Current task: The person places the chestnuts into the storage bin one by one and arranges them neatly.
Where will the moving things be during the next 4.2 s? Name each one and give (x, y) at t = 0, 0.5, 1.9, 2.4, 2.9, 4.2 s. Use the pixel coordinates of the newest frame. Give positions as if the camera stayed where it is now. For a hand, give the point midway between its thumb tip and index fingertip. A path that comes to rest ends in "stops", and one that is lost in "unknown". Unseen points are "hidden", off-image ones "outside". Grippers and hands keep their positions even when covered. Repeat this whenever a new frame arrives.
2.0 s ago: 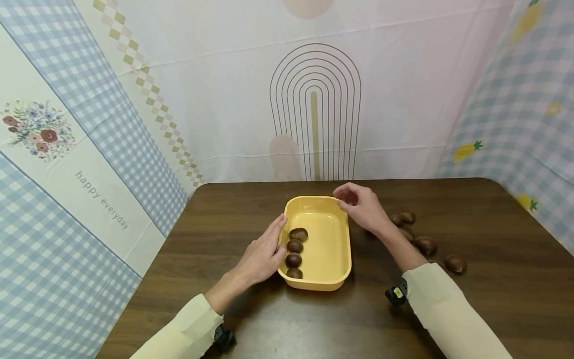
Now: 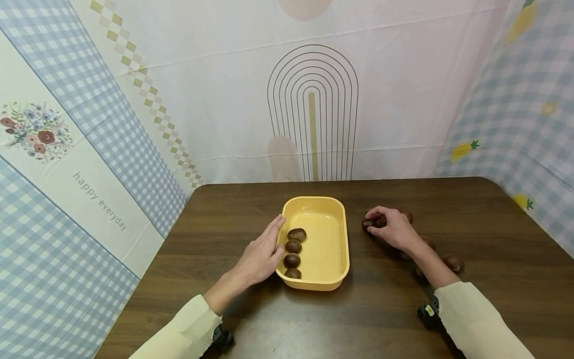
dark brown chestnut: (369, 224) (369, 224) (356, 207) (345, 203) (331, 205) (301, 218)
right hand: (369, 223) (369, 222) (356, 206) (346, 203) (331, 204) (301, 218)

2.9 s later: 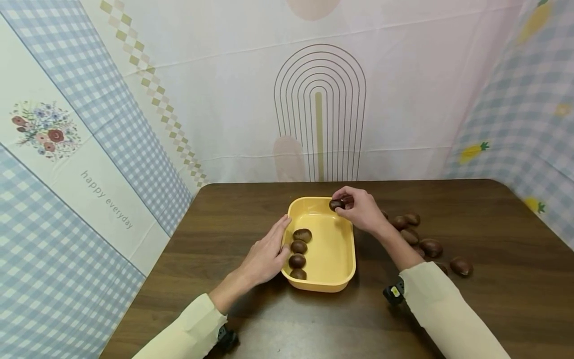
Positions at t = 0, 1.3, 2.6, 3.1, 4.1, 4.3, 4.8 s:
dark brown chestnut: (337, 205) (307, 219) (302, 223) stops
right hand: (337, 205) (306, 219) (306, 219) (318, 207) (369, 201) (374, 203) (379, 209)

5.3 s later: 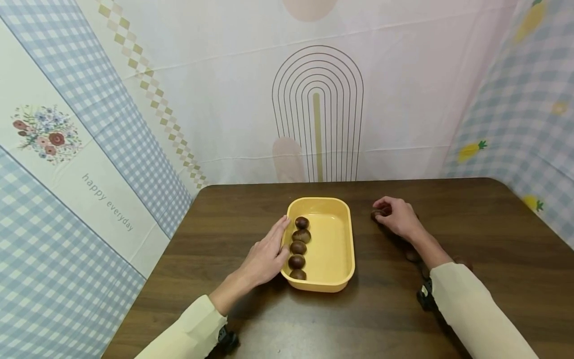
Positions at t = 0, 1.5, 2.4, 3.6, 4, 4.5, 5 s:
brown chestnut: (377, 214) (375, 208) (347, 197) (316, 210) (314, 214) (312, 218) (312, 218)
right hand: (376, 211) (376, 205) (347, 196) (316, 209) stops

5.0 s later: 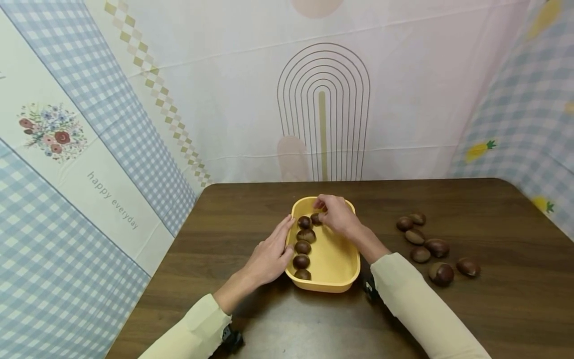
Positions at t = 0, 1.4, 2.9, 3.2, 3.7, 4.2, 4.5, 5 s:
brown chestnut: (404, 223) (404, 223) (400, 224) (400, 225) (401, 225) (398, 219) (392, 213) (372, 202)
right hand: (319, 212) (407, 203) (399, 222) (399, 222) (400, 223) (397, 217) (391, 212) (370, 202)

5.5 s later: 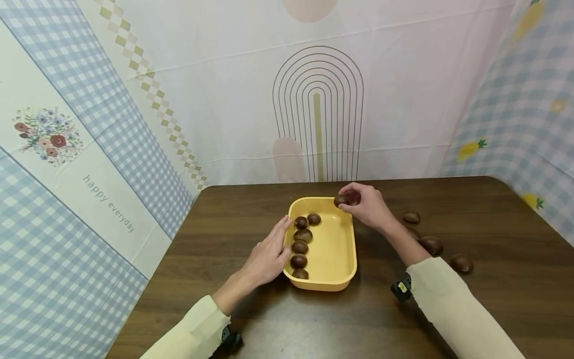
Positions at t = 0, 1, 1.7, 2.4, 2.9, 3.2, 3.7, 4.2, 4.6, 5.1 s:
brown chestnut: (342, 201) (318, 223) (318, 229) stops
right hand: (341, 201) (318, 223) (318, 225) (314, 221) (340, 198) (364, 191) (398, 195) (409, 203) (409, 209) (410, 213)

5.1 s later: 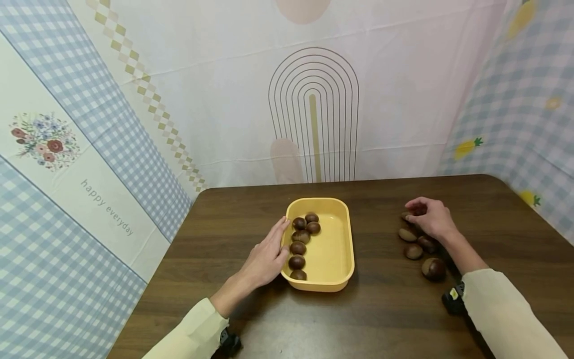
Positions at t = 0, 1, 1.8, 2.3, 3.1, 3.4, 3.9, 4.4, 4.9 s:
brown chestnut: (408, 216) (410, 210) (379, 201) (349, 206) (315, 229) (313, 235) (315, 244) stops
right hand: (408, 212) (408, 207) (380, 198) (350, 205) (317, 228) (313, 234) (315, 239) (315, 233) (335, 208)

